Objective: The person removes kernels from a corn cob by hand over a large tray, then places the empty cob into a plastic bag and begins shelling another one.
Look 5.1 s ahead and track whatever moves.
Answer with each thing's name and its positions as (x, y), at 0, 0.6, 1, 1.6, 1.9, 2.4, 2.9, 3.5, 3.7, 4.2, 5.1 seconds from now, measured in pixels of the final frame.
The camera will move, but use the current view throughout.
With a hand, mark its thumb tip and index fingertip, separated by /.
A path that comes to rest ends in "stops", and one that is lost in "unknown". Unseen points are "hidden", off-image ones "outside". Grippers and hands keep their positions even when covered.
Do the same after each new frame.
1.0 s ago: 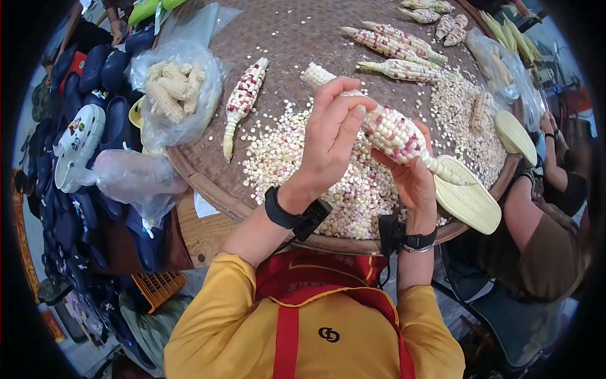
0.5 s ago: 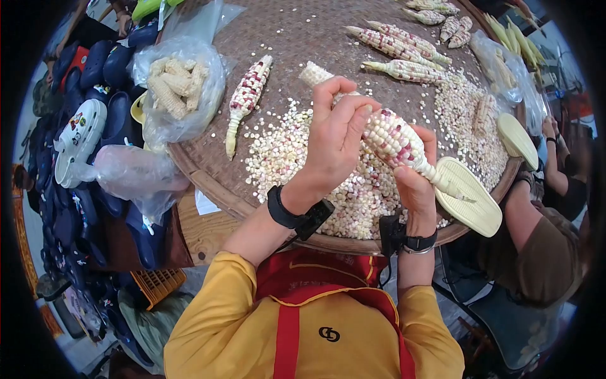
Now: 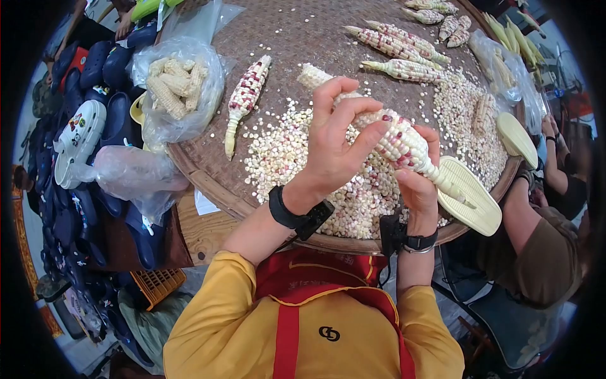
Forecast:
left hand: (371, 121)/(377, 110) (369, 116)/(370, 106) (371, 116)/(374, 108) (371, 118)/(373, 108) (363, 109)/(367, 105) (371, 118)/(373, 110) (360, 107)/(365, 109) (369, 116)/(375, 113) (363, 110)/(370, 111) (363, 123)/(374, 116) (370, 123)/(376, 103)
right hand: (397, 173)/(414, 126) (391, 171)/(411, 125) (392, 170)/(412, 125) (390, 174)/(414, 128) (382, 175)/(411, 130) (385, 178)/(414, 134) (377, 181)/(406, 142) (380, 186)/(410, 150) (379, 184)/(406, 141) (413, 166)/(410, 122) (394, 194)/(416, 137)

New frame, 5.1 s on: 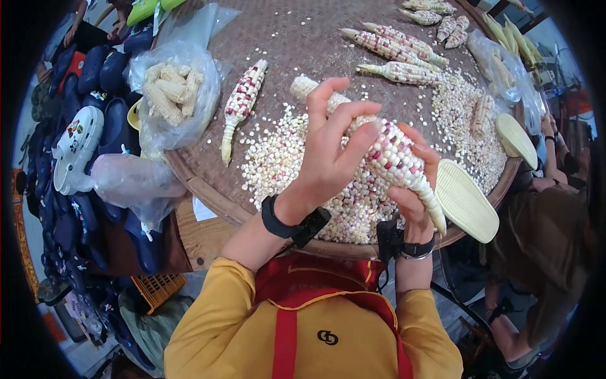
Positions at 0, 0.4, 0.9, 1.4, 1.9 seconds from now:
partly shelled white and purple corn cob: (377, 141) (382, 133) (387, 134) (380, 136) (378, 134)
right hand: (390, 203)/(413, 144) (424, 165)/(417, 126) (418, 176)/(429, 129) (407, 180)/(423, 130) (405, 173)/(416, 129)

